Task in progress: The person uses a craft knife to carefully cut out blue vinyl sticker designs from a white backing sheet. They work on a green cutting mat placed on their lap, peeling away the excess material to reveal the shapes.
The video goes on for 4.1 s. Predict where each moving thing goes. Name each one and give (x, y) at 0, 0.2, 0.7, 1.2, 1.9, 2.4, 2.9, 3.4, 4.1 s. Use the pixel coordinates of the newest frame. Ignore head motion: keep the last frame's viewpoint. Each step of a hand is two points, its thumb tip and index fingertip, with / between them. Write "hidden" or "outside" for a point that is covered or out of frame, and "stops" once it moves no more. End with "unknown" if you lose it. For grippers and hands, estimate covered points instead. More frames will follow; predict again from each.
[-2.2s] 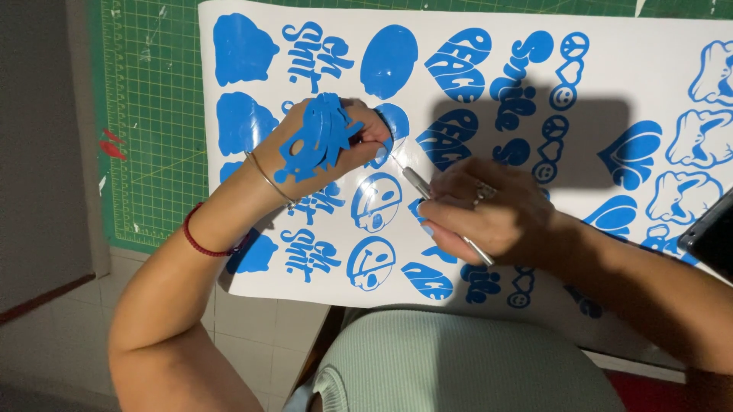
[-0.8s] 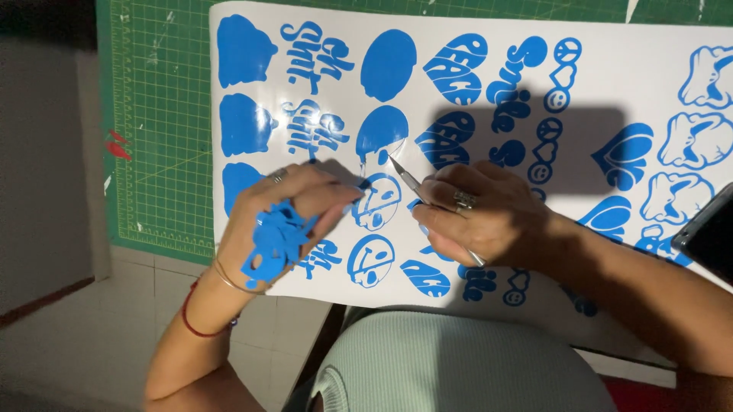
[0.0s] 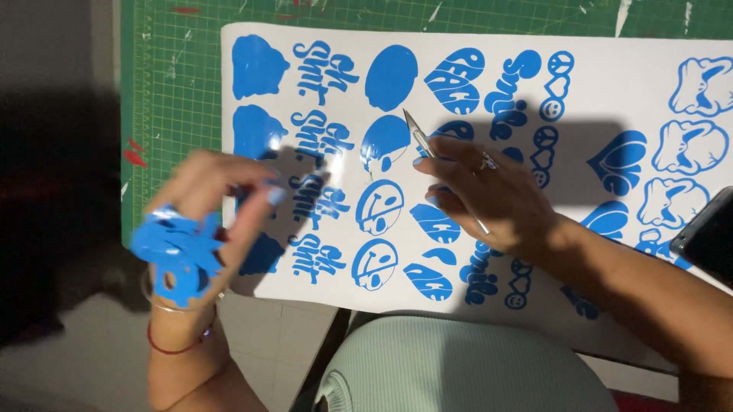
silver craft knife: (444, 171) (450, 172) (475, 196) (544, 237) (463, 116) (485, 105) (479, 100) (450, 132) (461, 132)
clump of blue vinyl scraps: (176, 252) (126, 236) (318, 254) (366, 191) (335, 192) (313, 225) (313, 181) (317, 107) (314, 116)
left hand: (274, 183)/(275, 187) (228, 186)/(230, 163) (406, 259)/(438, 220) (438, 139)/(447, 118) (391, 142)/(413, 99) (355, 194)/(372, 170) (359, 149)/(392, 125) (369, 90)/(385, 63) (373, 99)/(382, 73)
right hand: (430, 193)/(428, 170) (435, 196)/(429, 168) (448, 216)/(437, 205) (512, 257)/(496, 250) (398, 188)/(415, 106) (483, 126)/(458, 94) (473, 109)/(457, 85) (440, 145)/(430, 132) (452, 132)/(446, 129)

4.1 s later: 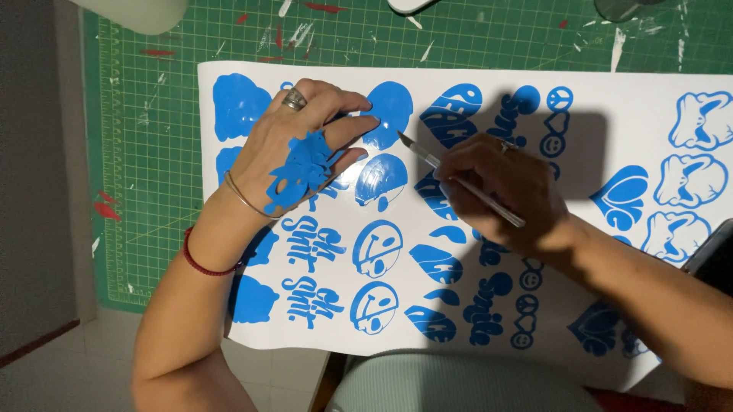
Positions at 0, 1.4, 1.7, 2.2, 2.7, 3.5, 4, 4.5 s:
silver craft knife: (460, 180) (460, 184) (464, 180) (463, 182) (464, 179) (478, 170) stops
clump of blue vinyl scraps: (302, 168) (305, 172) (305, 172) (308, 173) (309, 171) (316, 157) (316, 122) (314, 97)
left hand: (365, 146)/(373, 120) (366, 142)/(374, 129) (366, 140)/(374, 129) (367, 141)/(382, 132) (371, 143)/(382, 133) (380, 132)/(382, 132) (381, 127)/(382, 128) (380, 113)/(379, 118)
right hand: (450, 179)/(445, 177) (448, 178)/(436, 177) (455, 175)/(440, 171) (452, 174)/(438, 172) (452, 175)/(438, 171) (470, 160)/(451, 164) (466, 162)/(448, 168) (464, 163)/(448, 171)

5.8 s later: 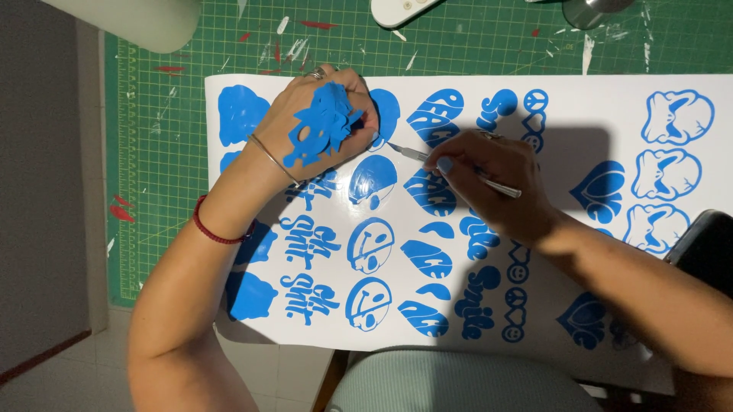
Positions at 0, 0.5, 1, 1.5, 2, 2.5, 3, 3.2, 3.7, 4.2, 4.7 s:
silver craft knife: (452, 168) (449, 178) (451, 177) (454, 171) (454, 169) (458, 162) (461, 155) (455, 157) (446, 160) (441, 157) (440, 151)
clump of blue vinyl scraps: (323, 121) (323, 121) (318, 119) (310, 103) (299, 87) (284, 84) (260, 70) (272, 79) (286, 108) (304, 121) (315, 121)
left hand: (376, 126)/(373, 125) (372, 122)/(369, 124) (369, 127)/(370, 126) (369, 119)/(373, 121) (358, 107)/(378, 101) (352, 95)/(374, 99) (333, 67)/(347, 91) (358, 64)/(316, 91) (351, 103)/(357, 106) (359, 113)/(365, 109) (363, 119)/(360, 120)
right hand: (444, 160)/(430, 167) (436, 175)/(426, 177) (438, 171)/(426, 176) (444, 165)/(431, 168) (447, 161)/(431, 165) (453, 155)/(436, 159) (453, 148)/(438, 149) (448, 152)/(432, 150) (434, 161)/(422, 152) (432, 159)/(417, 152) (432, 146)/(415, 148)

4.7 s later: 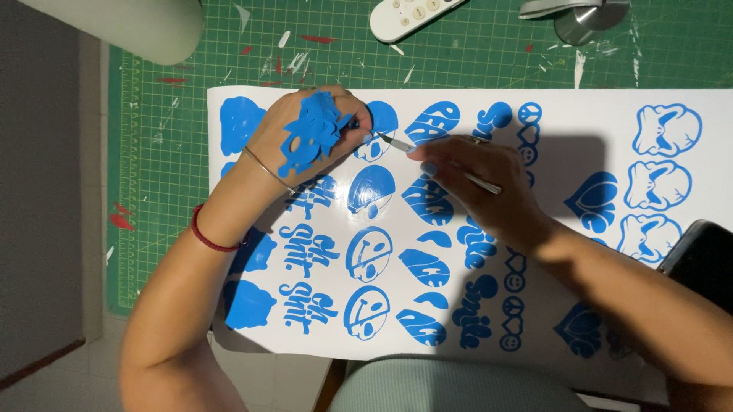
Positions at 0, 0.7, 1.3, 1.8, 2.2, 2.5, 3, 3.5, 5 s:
silver craft knife: (438, 161) (444, 165) (442, 162) (450, 164) (453, 164) (453, 164) (449, 160) (435, 155) (433, 155)
clump of blue vinyl scraps: (315, 130) (320, 126) (328, 128) (331, 110) (322, 96) (318, 91) (310, 87) (303, 91) (273, 112)
small blue vinyl offcut: (379, 118) (380, 118) (384, 118) (384, 117) (381, 117) (377, 117) (368, 118) (363, 120) (346, 124)
left hand: (362, 129)/(359, 130) (366, 120)/(353, 126) (375, 127)/(363, 126) (380, 114)/(358, 127) (371, 108)/(366, 120) (370, 103)/(362, 119) (363, 100)/(357, 118) (357, 102)/(355, 118) (337, 118)/(336, 126)
right hand: (430, 156)/(413, 158) (437, 153)/(418, 156) (432, 156)/(415, 156) (446, 154)/(424, 157) (447, 154)/(429, 159) (447, 156)/(428, 158) (443, 158)/(425, 151) (429, 169)/(414, 144) (429, 167)/(412, 142)

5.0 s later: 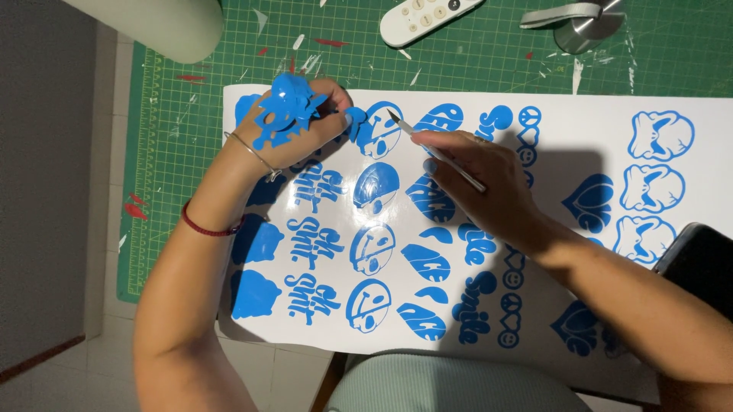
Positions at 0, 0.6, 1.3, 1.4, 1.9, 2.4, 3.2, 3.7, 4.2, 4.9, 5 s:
silver craft knife: (436, 150) (437, 151) (453, 135) (457, 135) (455, 133) (471, 135) (468, 191) (457, 200) (462, 192) (449, 202) (449, 202)
oval blue vinyl sticker: (376, 185) (376, 185) (376, 185) (376, 185) (376, 185) (376, 185) (376, 185) (379, 180) (373, 178) (344, 192) (341, 190)
clump of blue vinyl scraps: (286, 108) (262, 130) (173, 220) (161, 249) (168, 310) (180, 316) (298, 233) (342, 194) (317, 178) (264, 229) (263, 231)
small blue vinyl offcut: (355, 120) (333, 131) (271, 188) (256, 211) (231, 259) (227, 297) hidden hidden hidden hidden hidden
left hand: (346, 115)/(345, 122) (333, 131)/(346, 127) (259, 179)/(284, 179) (241, 198)/(264, 201) (224, 260)/(218, 235) (198, 266)/(221, 292) (361, 217)/(366, 208) (395, 188)/(375, 179) (372, 176)/(368, 176) (335, 191)/(310, 213) (326, 200)/(324, 206)
right hand: (432, 161)/(416, 138) (432, 154)/(414, 136) (457, 141)/(433, 121) (456, 141)/(434, 123) (465, 119)/(432, 124) (471, 123)/(441, 131) (458, 180)/(448, 196) (445, 185)/(437, 202) (455, 177)/(439, 194) (443, 193)/(428, 198) (442, 196)/(429, 201)

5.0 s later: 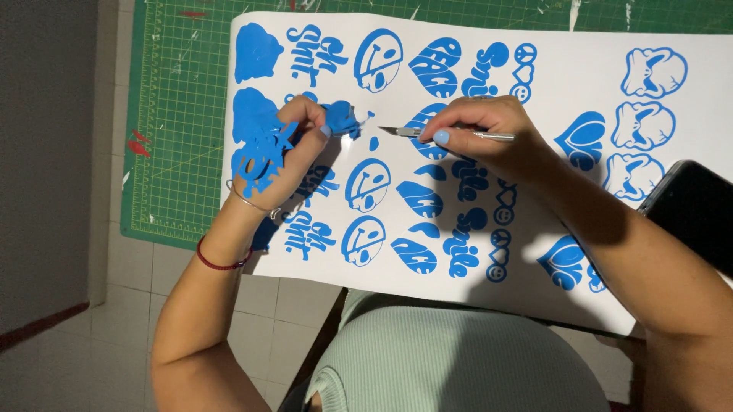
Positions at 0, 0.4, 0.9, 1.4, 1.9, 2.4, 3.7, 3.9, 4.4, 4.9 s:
silver craft knife: (446, 133) (447, 144) (441, 148) (442, 147) (438, 144) (457, 119) (516, 99) (513, 114) (467, 128) (457, 173)
oval blue vinyl sticker: (340, 118) (347, 108) (363, 123) (367, 129) (371, 127) (355, 113) (474, 94) (464, 112) (434, 143) (435, 197)
clump of blue vinyl scraps: (263, 152) (264, 151) (314, 182) (308, 167) (319, 170) (291, 137) (342, 162) (343, 172) (334, 190) hidden
left hand: (325, 126)/(323, 132) (341, 116)/(329, 136) (359, 142)/(335, 165) (351, 141)/(362, 137) (366, 145)/(367, 139) (347, 122)/(348, 124) (437, 162)/(443, 126) (437, 168)/(438, 103) (406, 190)/(416, 114) (390, 269)/(402, 176)
right hand: (439, 125)/(426, 133) (435, 135)/(426, 147) (430, 143)/(425, 153) (429, 142)/(423, 151) (427, 145)/(417, 148) (457, 107)/(435, 117) (488, 113)/(486, 121) (490, 115)/(482, 113) (446, 160)/(451, 127) (459, 195)/(446, 182)

